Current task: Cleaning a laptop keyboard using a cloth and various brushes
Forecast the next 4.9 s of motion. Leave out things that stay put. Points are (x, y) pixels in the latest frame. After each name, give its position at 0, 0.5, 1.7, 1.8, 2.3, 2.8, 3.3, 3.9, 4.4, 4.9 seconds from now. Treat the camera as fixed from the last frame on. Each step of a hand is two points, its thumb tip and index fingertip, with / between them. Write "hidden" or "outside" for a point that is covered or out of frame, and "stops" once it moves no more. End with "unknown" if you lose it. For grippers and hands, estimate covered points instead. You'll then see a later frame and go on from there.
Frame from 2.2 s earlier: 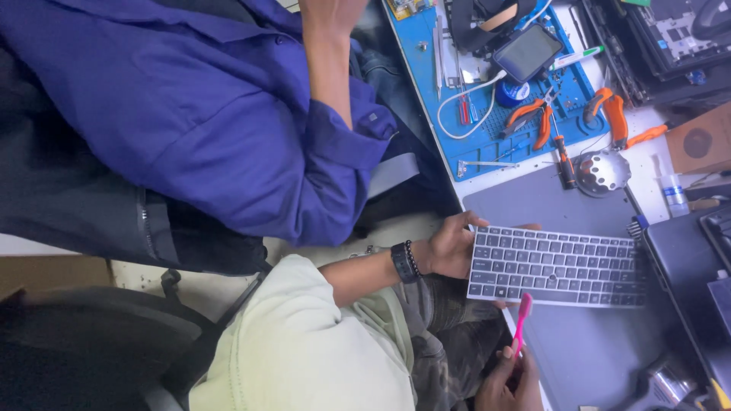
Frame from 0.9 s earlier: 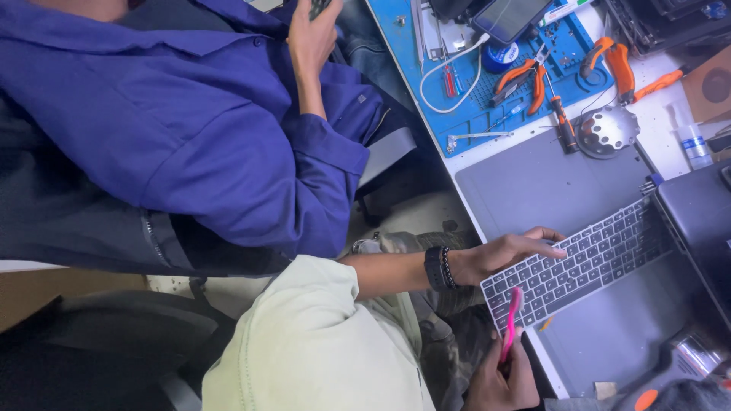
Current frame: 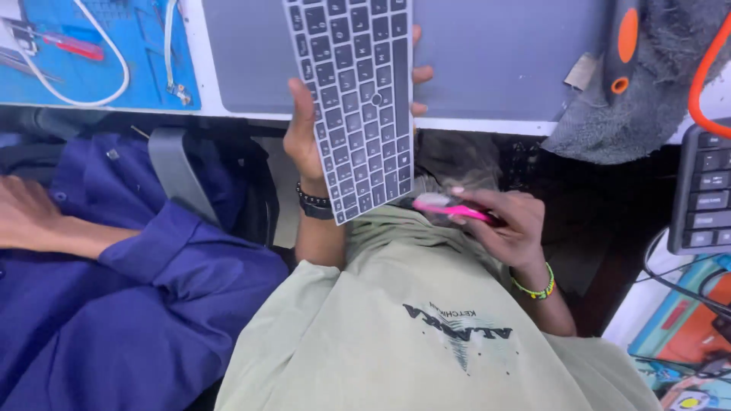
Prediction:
silver laptop keyboard with black keys: (353, 86) (427, 73) (423, 79) (424, 81) (426, 77) (405, 77) (426, 77) (421, 75) (421, 73) (420, 67)
pink toothbrush: (459, 211) (453, 179) (485, 167) (537, 174) (431, 79) (419, 63) (504, 68) (528, 115) (461, 150) (443, 138)
left hand: (299, 59)/(381, 17) (342, 47)/(424, 22) (388, 31)/(473, 30) (387, 37)/(472, 35) (382, 67)/(399, 57) (364, 62)/(399, 42) (386, 45)/(452, 27) (380, 35)/(468, 30) (380, 32)/(466, 24) (384, 32)/(468, 24)
right hand: (463, 213)/(463, 194) (465, 191)/(467, 182) (469, 192)/(497, 173) (456, 179)/(486, 160) (447, 104)/(447, 89) (446, 97)/(441, 91) (481, 86)/(483, 88) (504, 140)/(530, 103) (458, 181)/(472, 165) (450, 172)/(450, 174)

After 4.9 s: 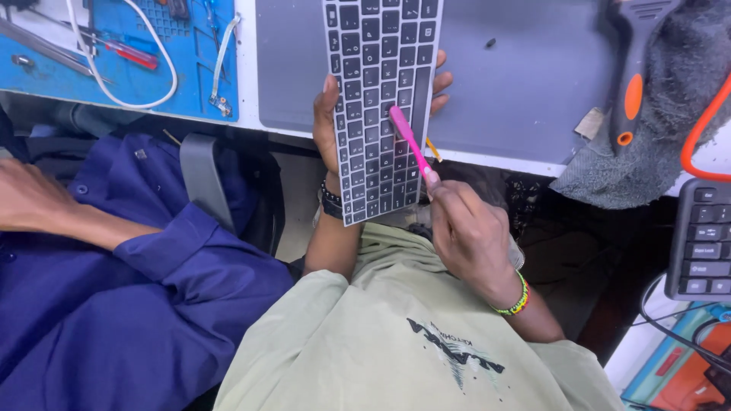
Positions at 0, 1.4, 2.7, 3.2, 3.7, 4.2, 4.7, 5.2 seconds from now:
silver laptop keyboard with black keys: (379, 97) (380, 108) (431, 108) (315, 160) (371, 118) (378, 108) (379, 119) (374, 114)
pink toothbrush: (419, 158) (466, 150) (652, 223) (592, 208) (456, 187) (431, 155) (429, 163) (421, 162)
left hand: (333, 78)/(419, 44) (330, 88)/(414, 49) (428, 166)/(471, 92) (372, 228)/(343, 81) (323, 110)/(371, 71) (337, 100)/(418, 56) (339, 109)/(419, 64) (335, 105)/(414, 58)
right hand: (433, 189)/(434, 191) (469, 181)/(470, 183) (611, 248)/(635, 248) (568, 235)/(585, 232) (462, 200)/(477, 196) (442, 179)/(452, 190) (447, 189)/(451, 194) (440, 187)/(445, 197)

